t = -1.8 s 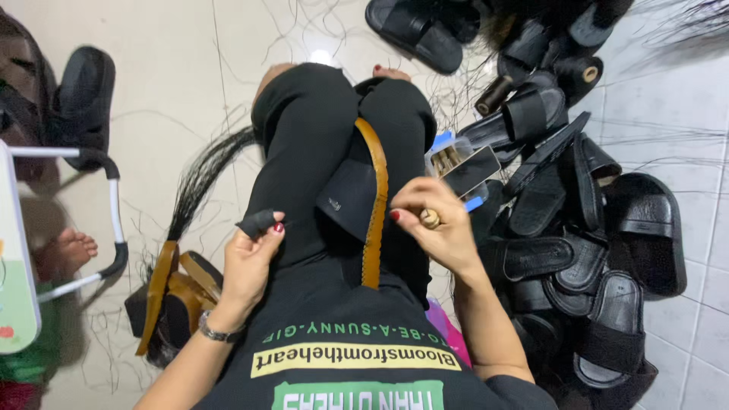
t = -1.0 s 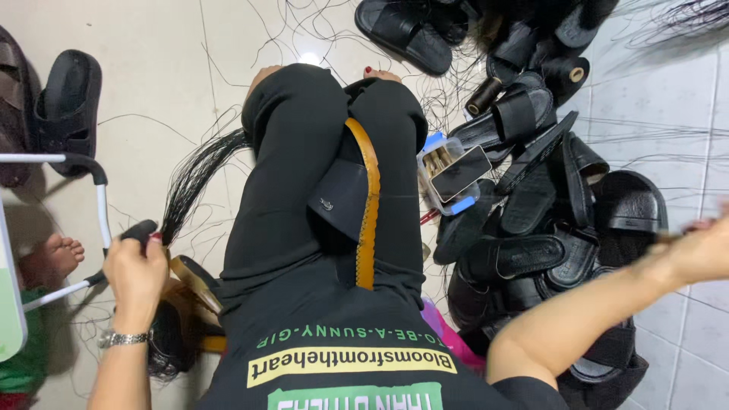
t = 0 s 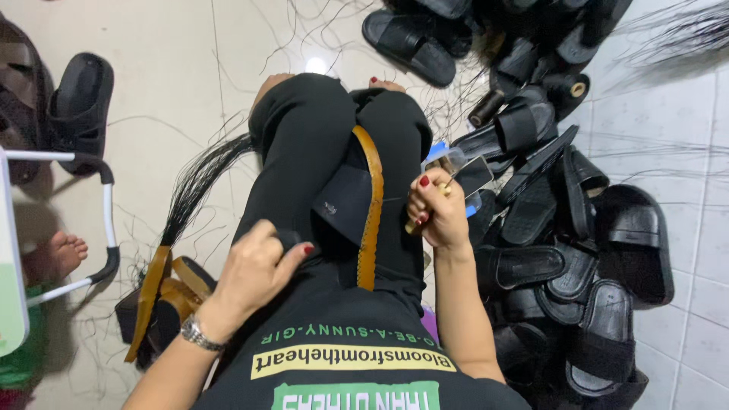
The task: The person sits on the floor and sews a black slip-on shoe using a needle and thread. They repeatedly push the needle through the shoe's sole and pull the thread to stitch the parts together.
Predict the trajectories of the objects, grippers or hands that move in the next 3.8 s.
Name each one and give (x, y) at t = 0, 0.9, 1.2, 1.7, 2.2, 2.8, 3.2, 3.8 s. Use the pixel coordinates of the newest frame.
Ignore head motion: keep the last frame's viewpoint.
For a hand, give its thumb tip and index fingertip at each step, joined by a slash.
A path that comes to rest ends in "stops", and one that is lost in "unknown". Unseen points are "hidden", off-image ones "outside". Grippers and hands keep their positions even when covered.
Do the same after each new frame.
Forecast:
black slip-on shoe with tan sole: (357, 206) (342, 188) stops
wooden-handled sewing awl: (427, 210) (355, 232) (398, 234) hidden hidden (430, 260) (465, 144) hidden
left hand: (307, 252)/(274, 266) (293, 279)/(295, 292) (198, 231)/(212, 227) (226, 228)/(223, 214) (222, 226)/(221, 212) (218, 214)/(203, 225) (292, 149)/(275, 112) (299, 132)/(268, 104)
right hand: (421, 178)/(417, 186) (341, 229)/(362, 182) (375, 238)/(391, 191) (426, 273)/(426, 263) (427, 269)/(433, 252) (427, 258)/(428, 247) (462, 136)/(466, 130) (467, 117)/(471, 113)

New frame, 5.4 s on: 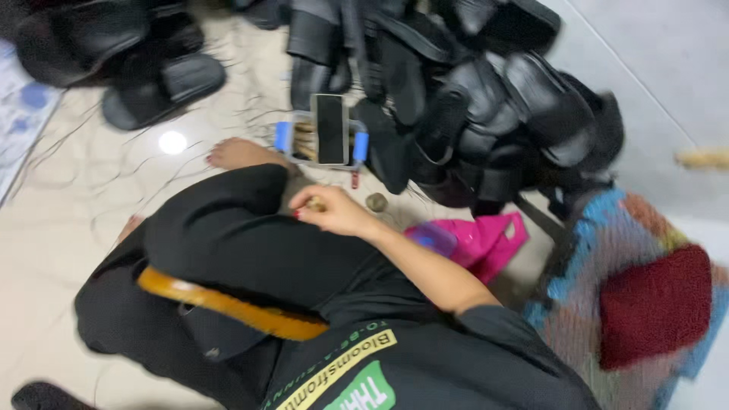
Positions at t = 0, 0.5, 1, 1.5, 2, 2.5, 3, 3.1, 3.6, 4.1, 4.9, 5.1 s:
black slip-on shoe with tan sole: (226, 314) (226, 314) (226, 314) (233, 321) (256, 311) (189, 258) stops
wooden-handled sewing awl: (314, 204) (313, 200) (325, 207) (193, 280) (195, 264) (291, 11) outside outside (317, 5) (66, 66) outside outside
right hand: (297, 214)/(290, 204) (301, 208)/(295, 201) (308, 216)/(301, 211) (175, 299)/(138, 279) (184, 279)/(174, 270) (277, 18)/(275, 11) outside outside (294, 3)/outside (33, 117)/(17, 74) outside outside

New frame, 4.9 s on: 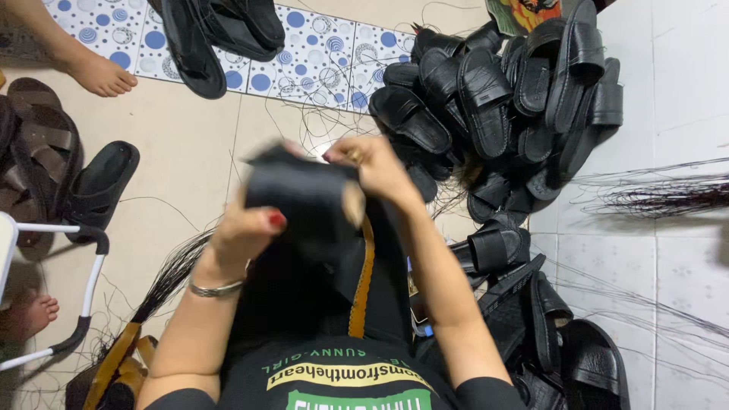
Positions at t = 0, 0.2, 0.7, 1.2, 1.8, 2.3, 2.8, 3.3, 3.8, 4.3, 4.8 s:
black slip-on shoe with tan sole: (351, 271) (351, 271) (351, 271) (351, 271) (351, 271) (351, 271) (351, 271) (314, 344) (320, 339) (320, 332) (325, 328)
wooden-handled sewing awl: (354, 156) (378, 195) (374, 192) (369, 169) (366, 154) (426, 221) (422, 268) (351, 315) (374, 316) (368, 347) (370, 341)
large black thread spool: (303, 196) (249, 150) (271, 188) (282, 225) (256, 227) hidden hidden hidden hidden hidden hidden
left hand: (299, 222)/(295, 143) (269, 170)/(222, 133) (261, 192)/(246, 159) (249, 200)/(269, 176) (240, 212)/(265, 188) unknown
right hand: (327, 160)/(326, 160) (332, 200)/(329, 198) (325, 194)/(325, 190) (322, 187)/(323, 181) (329, 158)/(331, 157) (401, 212)/(399, 213) (398, 258)/(396, 259) (331, 304)/(342, 274) (354, 320)/(359, 294) (361, 356)/(346, 330) (365, 349)/(348, 333)

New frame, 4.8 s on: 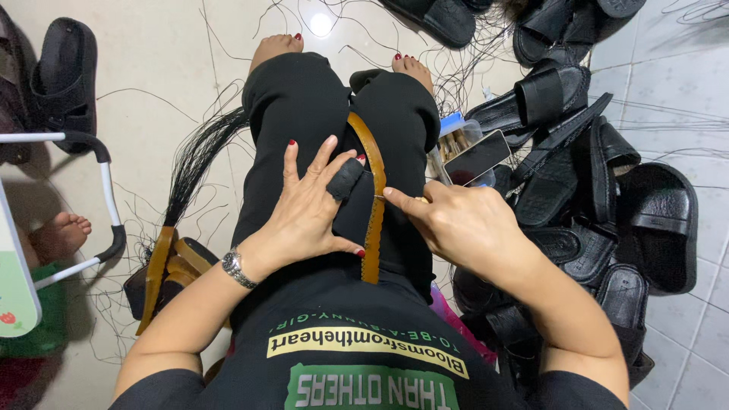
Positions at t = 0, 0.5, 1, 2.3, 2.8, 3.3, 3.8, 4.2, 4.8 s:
wooden-handled sewing awl: (419, 202) (412, 197) (400, 186) (407, 191) (403, 198) stops
left hand: (362, 254)/(361, 164) (373, 246)/(351, 190) (371, 242)/(362, 167) (375, 252)/(355, 186) (307, 237)/(290, 254) (306, 233)/(301, 237) (306, 233)/(307, 229) stops
right hand: (415, 210)/(391, 197) (411, 208)/(393, 193) (400, 199)/(401, 199) (404, 203)/(396, 197) (398, 204)/(396, 191) (404, 209)/(408, 176) (405, 210)/(407, 176) stops

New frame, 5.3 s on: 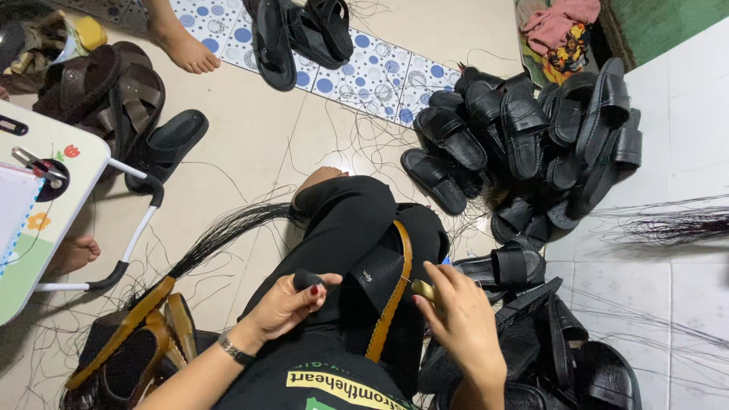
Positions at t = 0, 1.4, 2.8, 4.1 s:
black slip-on shoe with tan sole: (384, 281) (384, 281) (379, 285) (398, 273)
wooden-handled sewing awl: (424, 289) (420, 282) (422, 291) (440, 300)
left hand: (321, 291)/(328, 290) (348, 312)/(347, 309) (356, 317)/(353, 314) (347, 314)/(351, 305)
right hand: (414, 299)/(424, 264) (415, 297)/(410, 283) (423, 305)/(416, 298) (362, 308)/(361, 309)

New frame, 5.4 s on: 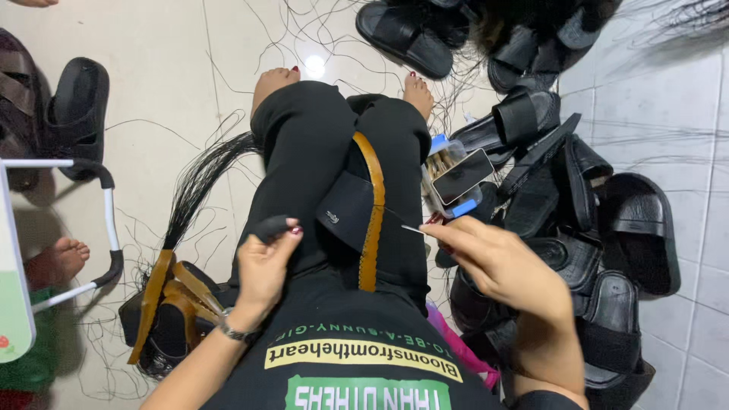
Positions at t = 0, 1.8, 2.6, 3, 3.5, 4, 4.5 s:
wooden-handled sewing awl: (439, 236) hidden (410, 222) (411, 223) (414, 213) (414, 209) (416, 204)
left hand: (297, 232)/(293, 220) (240, 229)/(232, 211) (303, 263)/(275, 280) (266, 260)/(256, 282) (352, 263)/(346, 177) (358, 264)/(356, 174) (364, 261)/(340, 204)

